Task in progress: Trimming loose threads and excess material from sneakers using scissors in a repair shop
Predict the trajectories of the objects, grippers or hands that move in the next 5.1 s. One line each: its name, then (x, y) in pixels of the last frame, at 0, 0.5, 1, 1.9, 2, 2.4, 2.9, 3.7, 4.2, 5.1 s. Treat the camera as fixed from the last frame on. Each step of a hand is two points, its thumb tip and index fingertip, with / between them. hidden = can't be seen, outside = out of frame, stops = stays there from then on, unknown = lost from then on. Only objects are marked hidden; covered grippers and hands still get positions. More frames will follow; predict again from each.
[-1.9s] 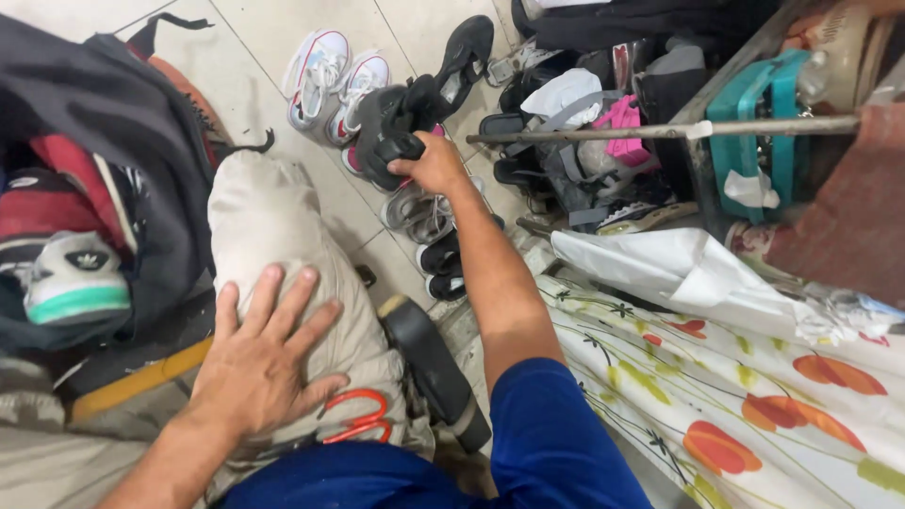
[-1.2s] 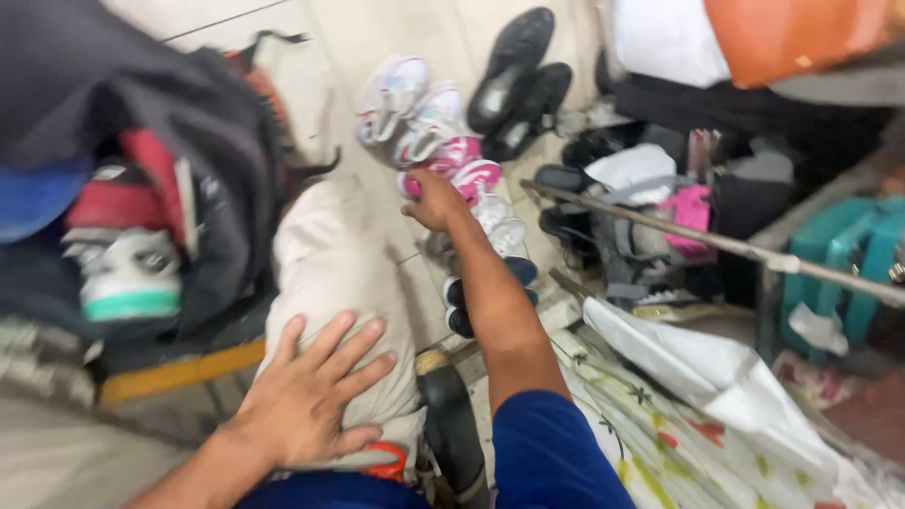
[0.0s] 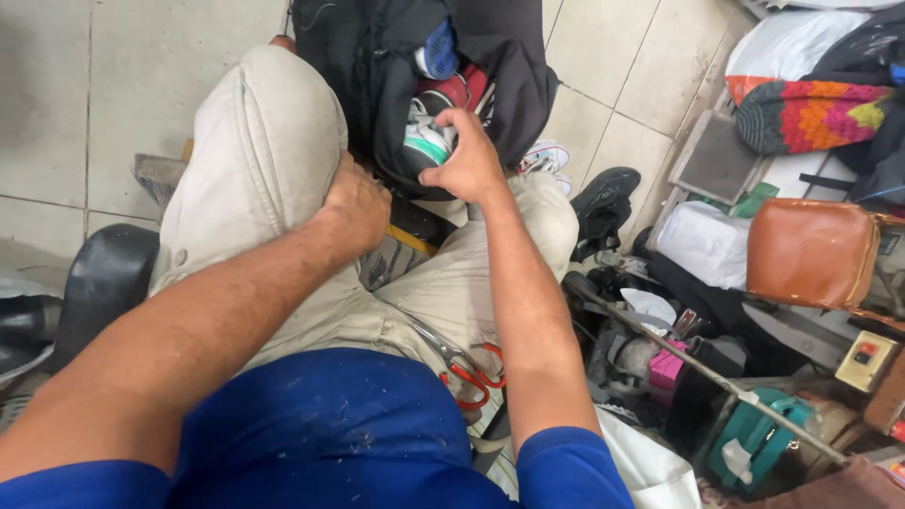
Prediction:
black backpack: (431, 85) (436, 78) (448, 74) (441, 76) (442, 78) (471, 102) (454, 213) stops
white and blue striped sneaker: (438, 52) (438, 52) (438, 52) (453, 88) (468, 107) (484, 222) (430, 305) (436, 309) (432, 312) (428, 295)
orange-handled scissors: (460, 361) (460, 361) (460, 361) (460, 361) (460, 361) (460, 361) (460, 361) (478, 396) (428, 305) (562, 264)
left hand: (378, 203)/(376, 196) (388, 95)/(383, 47) (331, 40)/(335, 23) (355, 45)/(363, 22) (352, 52)/(360, 27) (409, 65)/(402, 39) (322, 314)/(362, 243) (376, 283)/(368, 279) (370, 293)/(376, 288) (359, 329)/(351, 240)
right hand: (418, 181)/(438, 124) (409, 172)/(434, 126) (424, 105)/(444, 89) (460, 144)/(483, 132) (483, 159)/(499, 145) (569, 291)/(598, 278) (534, 325)/(553, 308) (498, 440)/(487, 407) (429, 364)/(445, 338) (546, 298)/(569, 277)

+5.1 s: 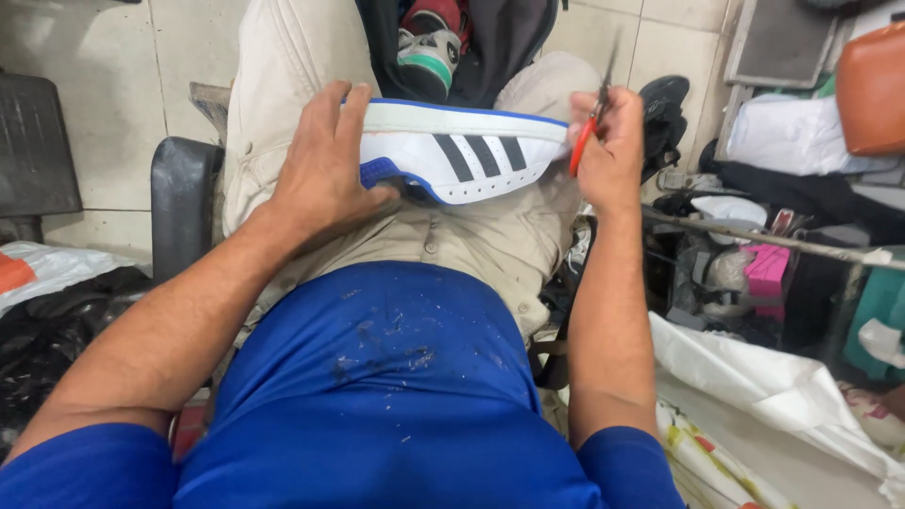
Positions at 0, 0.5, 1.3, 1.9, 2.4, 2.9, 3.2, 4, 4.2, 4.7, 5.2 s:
white and blue striped sneaker: (455, 153) (331, 145) (291, 137) (295, 137) (285, 143) (285, 148) (284, 149) (283, 139) (293, 134) stops
orange-handled scissors: (595, 116) (429, 218) (408, 117) (377, 110) (375, 106) (370, 109) (367, 106) (389, 74) (394, 65) (370, 46) (372, 40)
left hand: (395, 195)/(364, 86) (260, 33)/(313, 9) (254, 35)/(269, 36) (264, 43)/(272, 54) (231, 32)/(237, 62) (246, 51)/(241, 67) (241, 51)/(236, 63) outside/(222, 21) outside/(250, 11) outside/(256, 9) outside/(257, 16)
right hand: (578, 130)/(596, 96) (408, 235)/(419, 200) (387, 154)/(399, 107) (369, 146)/(369, 98) (371, 143)/(366, 96) (367, 140)/(366, 101) (364, 136)/(366, 94) (385, 106)/(381, 60) (387, 106)/(386, 54) (364, 81)/(358, 36) (369, 73)/(363, 29)

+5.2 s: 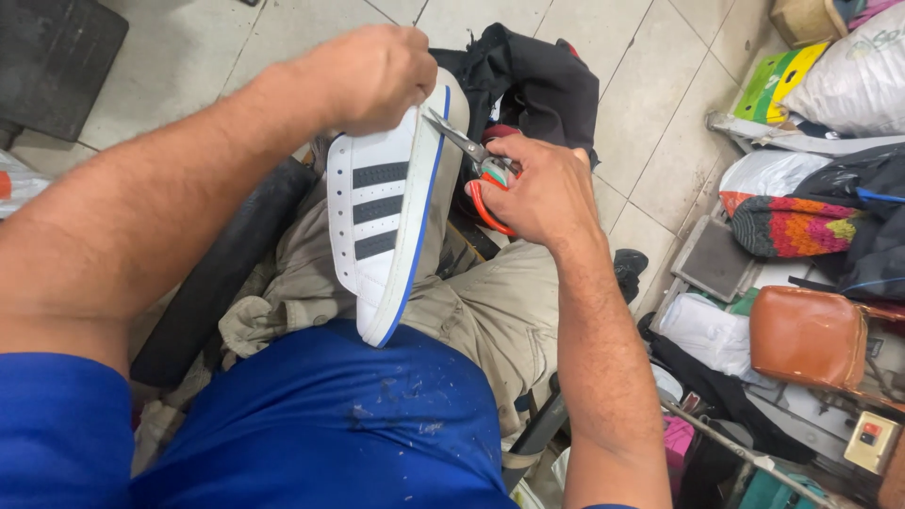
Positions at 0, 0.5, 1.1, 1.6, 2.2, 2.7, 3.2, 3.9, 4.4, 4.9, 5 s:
white and blue striped sneaker: (386, 198) (391, 200) (396, 207) (405, 202) (401, 199) (423, 204) stops
orange-handled scissors: (478, 156) (472, 153) (501, 211) (472, 222) (493, 169) (522, 194) (512, 186) (494, 204) (484, 188) (522, 176) (556, 147)
left hand: (419, 86)/(410, 105) (418, 90)/(411, 99) (360, 60)/(345, 66) (453, 214)/(422, 179) (436, 235)/(437, 234) (439, 328)/(432, 306) (435, 186)/(428, 159) (429, 163)/(427, 159) (427, 144)/(425, 139) (433, 157)/(421, 159) (442, 176)/(432, 167)
right hand: (481, 186)/(488, 154) (475, 177)/(485, 146) (485, 207)/(478, 203) (469, 223)/(446, 211) (457, 190)/(478, 170) (486, 211)/(511, 190) (481, 205)/(501, 185) (470, 226)/(498, 182) (515, 178)/(503, 177) (542, 199)/(526, 174) (530, 175)/(557, 153)

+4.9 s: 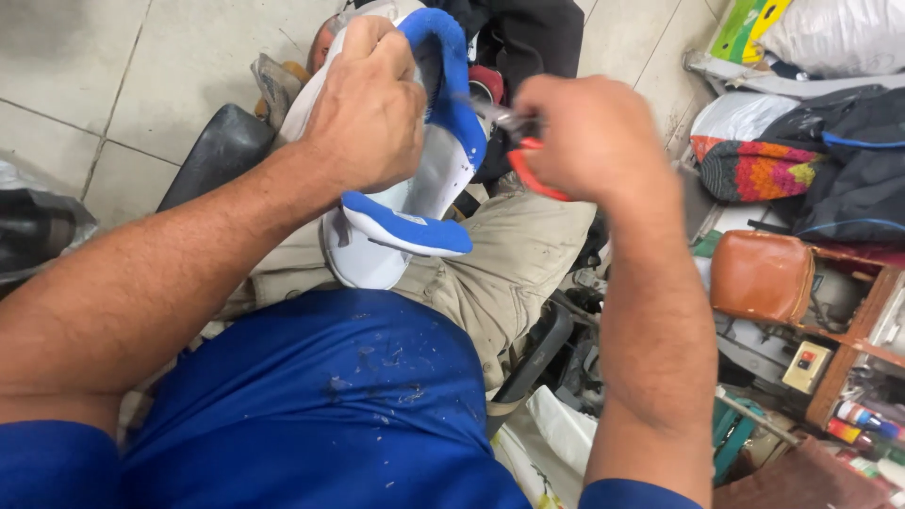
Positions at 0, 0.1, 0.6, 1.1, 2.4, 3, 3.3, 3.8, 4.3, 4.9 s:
white and blue striped sneaker: (403, 158) (399, 157) (396, 153) (396, 160) (394, 153) (397, 157) (412, 160) (407, 154) (401, 149) (391, 140)
orange-handled scissors: (515, 127) (557, 95) (533, 105) (499, 101) (488, 100) (488, 101) (492, 109) (489, 100) (474, 93) (478, 85)
left hand: (416, 107)/(401, 109) (426, 129)/(414, 118) (402, 137)/(393, 137) (421, 121)/(415, 94) (401, 96)/(399, 92) (397, 104)/(399, 113) (419, 121)/(438, 67) (380, 86)/(386, 34) (336, 84)/(395, 65) (386, 50)/(397, 42)
right hand: (537, 153)/(519, 126) (525, 127)/(556, 102) (498, 99)/(519, 107) (459, 114)/(492, 98) (453, 112)/(484, 96) (455, 117)/(489, 103) (462, 119)/(490, 112) (459, 107)/(492, 102) (456, 99)/(491, 93) (458, 102)/(489, 86)

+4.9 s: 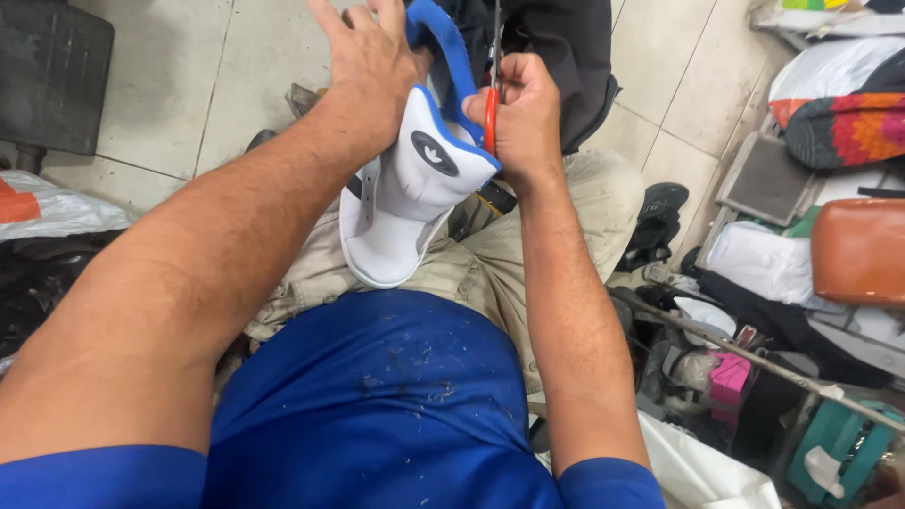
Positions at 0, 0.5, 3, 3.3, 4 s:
white and blue striped sneaker: (410, 148) (422, 156) (673, 177) (658, 163) (658, 163)
orange-handled scissors: (493, 85) (512, 95) (532, 309) stops
left hand: (402, 68)/(413, 58) (422, 92)/(425, 99) unknown
right hand: (468, 103)/(496, 82) (477, 115)/(502, 96) (666, 179)/(683, 186) (617, 161)/(619, 153) (525, 68)/(526, 56)

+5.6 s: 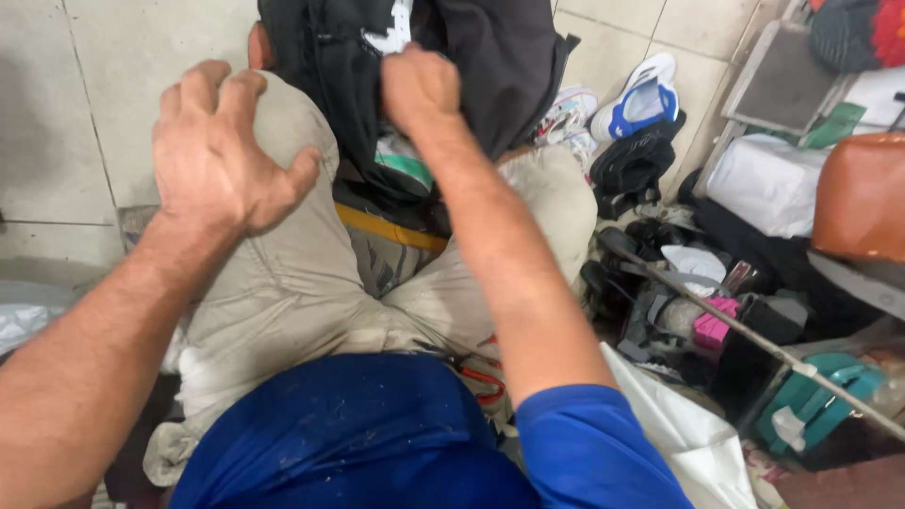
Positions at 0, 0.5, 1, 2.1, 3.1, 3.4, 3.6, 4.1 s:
white and blue striped sneaker: (394, 31) (368, 30) (341, 29) (164, 315) (224, 323) (226, 318) (214, 334) (217, 330)
orange-handled scissors: (475, 376) (475, 376) (475, 376) (475, 376) (483, 373) (511, 377) (440, 342) (381, 292)
right hand: (400, 87)/(397, 87) (301, 105)/(322, 94) (331, 78)/(344, 59) (348, 412)/(356, 422) (485, 425)/(467, 385) (491, 436)/(483, 401) (420, 422)/(420, 394) (375, 355)/(362, 335)

